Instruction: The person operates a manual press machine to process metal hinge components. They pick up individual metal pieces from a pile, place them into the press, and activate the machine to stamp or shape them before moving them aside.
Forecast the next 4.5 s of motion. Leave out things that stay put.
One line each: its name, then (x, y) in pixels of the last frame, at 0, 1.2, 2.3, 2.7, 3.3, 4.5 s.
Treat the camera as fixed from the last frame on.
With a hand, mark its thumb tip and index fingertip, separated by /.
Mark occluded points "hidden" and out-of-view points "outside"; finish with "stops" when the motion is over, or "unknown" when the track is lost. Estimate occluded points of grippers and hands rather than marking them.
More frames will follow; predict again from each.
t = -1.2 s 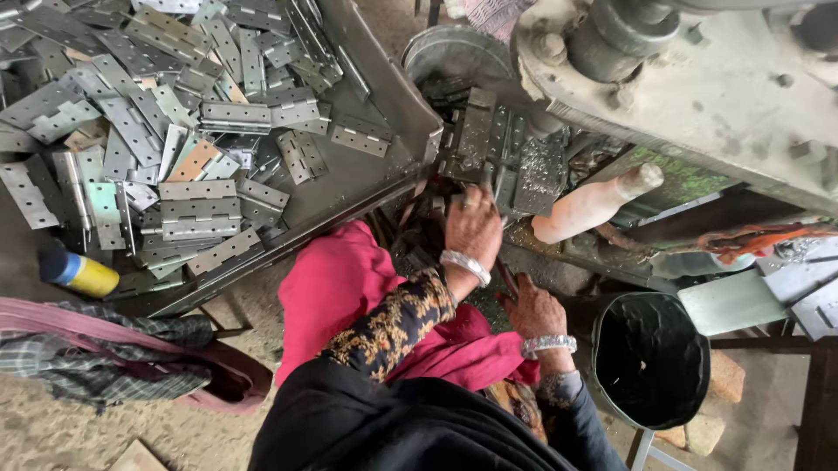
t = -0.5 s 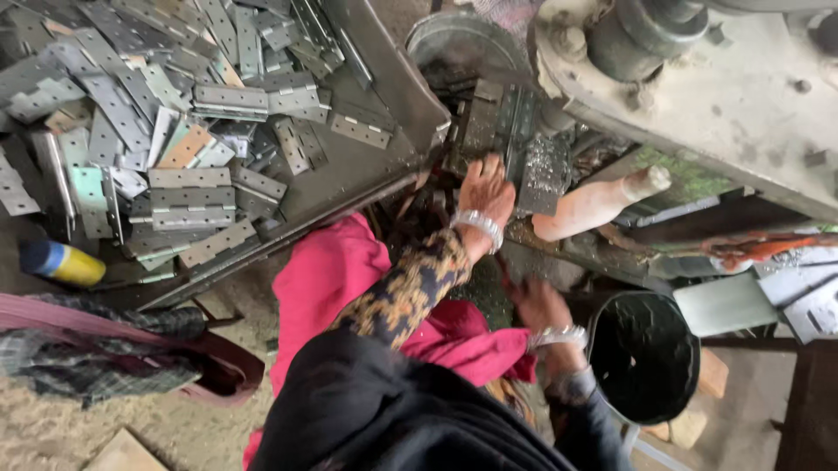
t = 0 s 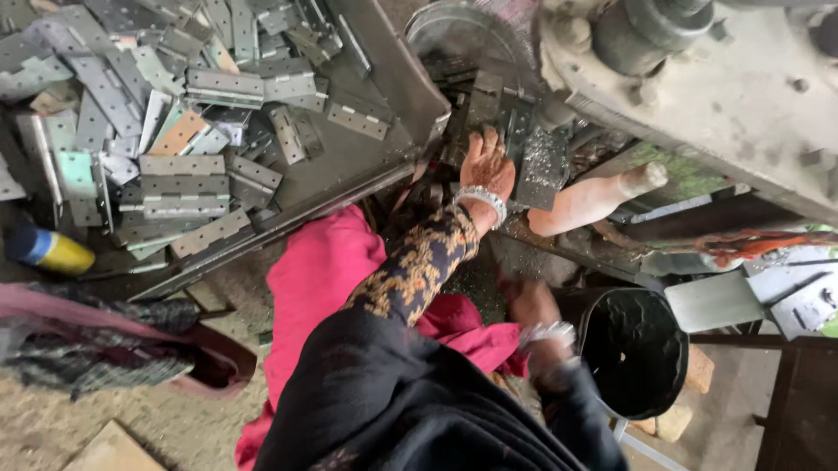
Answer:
metal press lever handle: (500, 271) (516, 258) (493, 272) (495, 273) (495, 271) (508, 247)
grey steel hinge: (357, 116) (357, 116) (357, 116) (357, 116) (357, 116) (367, 140)
left hand: (497, 172)/(491, 167) (533, 173)/(531, 161) (500, 174)/(498, 171) (500, 167)/(495, 161) (494, 166)/(491, 152) (374, 155)/(347, 142)
right hand: (498, 285)/(507, 287) (526, 239)/(546, 229) (494, 287)/(502, 293) (495, 281)/(504, 290) (491, 293)/(499, 295) (530, 238)/(541, 229)

